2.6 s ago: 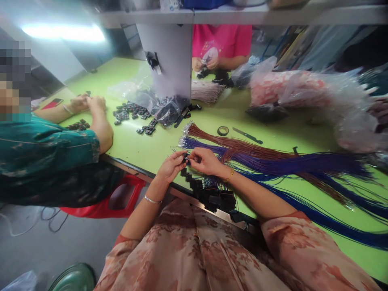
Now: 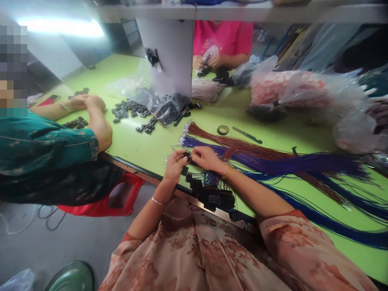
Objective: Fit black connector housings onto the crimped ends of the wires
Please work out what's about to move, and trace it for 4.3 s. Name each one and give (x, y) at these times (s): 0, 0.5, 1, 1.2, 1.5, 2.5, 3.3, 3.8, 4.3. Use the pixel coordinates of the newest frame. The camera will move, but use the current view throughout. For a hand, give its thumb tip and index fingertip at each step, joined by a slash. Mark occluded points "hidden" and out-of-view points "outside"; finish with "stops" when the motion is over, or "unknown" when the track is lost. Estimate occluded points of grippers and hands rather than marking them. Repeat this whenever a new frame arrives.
bunch of wires with black connectors: (212, 195) (212, 195) (212, 195) (212, 195) (212, 195) (212, 195) (212, 195) (212, 195) (233, 207)
left hand: (189, 157)/(185, 152) (191, 155)/(187, 152) (191, 154)/(187, 151) (191, 154)/(188, 151) (191, 154)/(188, 151) (190, 154)/(187, 150) (191, 157)/(188, 152) (198, 166)/(197, 160) (227, 206)/(226, 194)
right hand: (193, 156)/(196, 160) (194, 156)/(195, 159) (198, 133)/(198, 133) (199, 132)/(199, 132) (200, 132)/(200, 132) (195, 148)/(195, 149) (195, 155)/(196, 158) (192, 157)/(195, 156) (191, 160)/(193, 154)

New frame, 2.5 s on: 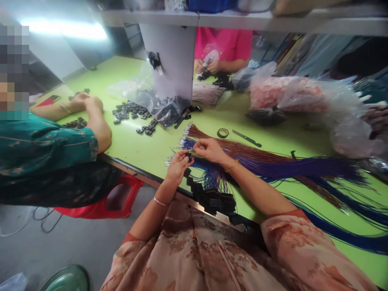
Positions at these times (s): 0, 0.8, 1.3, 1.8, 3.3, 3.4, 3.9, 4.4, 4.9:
black connector housing: hidden hidden hidden hidden (157, 149) (160, 150) (178, 156) (183, 159) (184, 160)
bunch of wires with black connectors: (213, 198) (213, 198) (213, 198) (233, 210) (224, 208) stops
left hand: (190, 157)/(187, 153) (192, 159)/(188, 155) (198, 169)/(197, 163) (228, 210)/(226, 197) (164, 150)/(162, 148) (168, 152)/(167, 149) (183, 161)/(181, 148) (183, 163)/(184, 153) (186, 164)/(184, 157)
right hand: (195, 150)/(195, 152) (195, 158)/(196, 160) (192, 160)/(195, 159) (191, 162)/(193, 156) (196, 153)/(196, 153) (192, 153)/(192, 154) (190, 159)/(190, 161) (192, 163)/(191, 165) (189, 165)/(188, 166)

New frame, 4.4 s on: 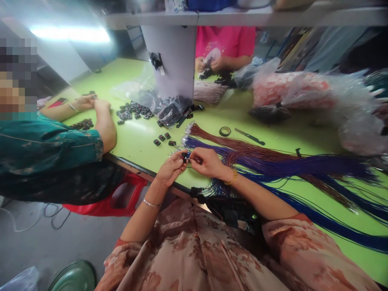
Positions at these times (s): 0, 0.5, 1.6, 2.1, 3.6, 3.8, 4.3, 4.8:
left hand: (185, 161)/(185, 152) (188, 163)/(186, 155) (185, 158)/(184, 154) (184, 157)/(183, 153) (190, 154)/(188, 152) stops
right hand: (193, 161)/(193, 163) (190, 164)/(190, 164) (198, 142)/(198, 143) (188, 150)/(189, 152) (201, 134)/(201, 134) (202, 133)/(202, 134) (204, 131)/(206, 132) (192, 142)/(192, 144)

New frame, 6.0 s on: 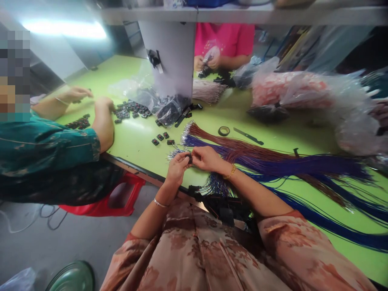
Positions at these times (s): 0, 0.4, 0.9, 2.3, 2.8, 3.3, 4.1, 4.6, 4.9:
black connector housing: (155, 141) (155, 141) (155, 142) (183, 159) (183, 160) (185, 161) (184, 161) (189, 157) (189, 157)
left hand: (191, 158)/(189, 154) (231, 214)/(240, 208) (158, 143)/(160, 139) (184, 165)/(183, 155) (186, 166)/(185, 155) (188, 167)/(185, 157) (186, 161)/(184, 156) (187, 157)/(186, 152) (188, 157)/(187, 152)
right hand: (195, 158)/(196, 160) (187, 166)/(187, 167) (190, 164)/(189, 166) (194, 164)/(194, 165) (193, 165)/(193, 166) (191, 167)/(190, 168) (195, 145)/(194, 144) (195, 156)/(196, 158) (195, 160)/(197, 161)

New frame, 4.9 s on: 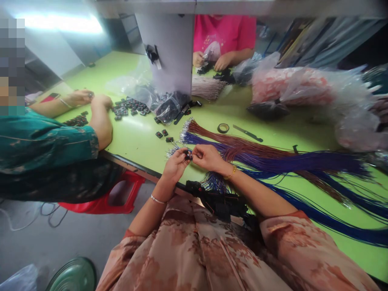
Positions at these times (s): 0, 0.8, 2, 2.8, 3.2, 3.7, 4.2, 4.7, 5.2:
black connector housing: (169, 139) (169, 139) (169, 139) (169, 139) (169, 139) (169, 139) (166, 141) (180, 152) (182, 152)
left hand: (187, 155)/(186, 150) (190, 154)/(187, 150) (187, 152)/(186, 148) (188, 153)/(187, 150) (189, 155)/(188, 151) (225, 193)/(235, 189) (168, 143)/(169, 141) (181, 154)/(179, 146) (182, 152)/(181, 147)
right hand: (194, 157)/(196, 158) (194, 149)/(194, 152) (193, 147)/(194, 149) (193, 155)/(193, 155) (194, 156)/(196, 158) (191, 154)/(190, 152) (194, 149)/(193, 150) (189, 152)/(190, 155) (191, 154)/(193, 159)

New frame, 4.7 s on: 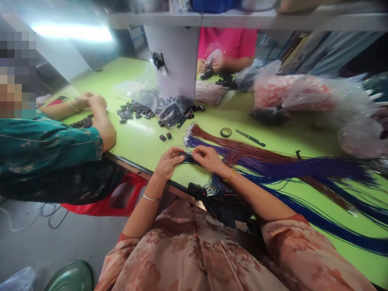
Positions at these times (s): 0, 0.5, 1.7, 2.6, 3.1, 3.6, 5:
black connector housing: (184, 155) (186, 155) (187, 157) (189, 156) (191, 158) stops
left hand: (185, 157)/(183, 149) (186, 155)/(185, 150) (189, 155)/(187, 152) (188, 155)/(187, 151) (188, 155)/(189, 151) (189, 155)/(189, 151) (193, 153)/(192, 151)
right hand: (193, 155)/(194, 158) (194, 157)/(196, 162) (203, 142)/(204, 143) (196, 153)/(196, 155) (197, 157)/(198, 159) (196, 158)/(198, 160) (206, 133)/(206, 132)

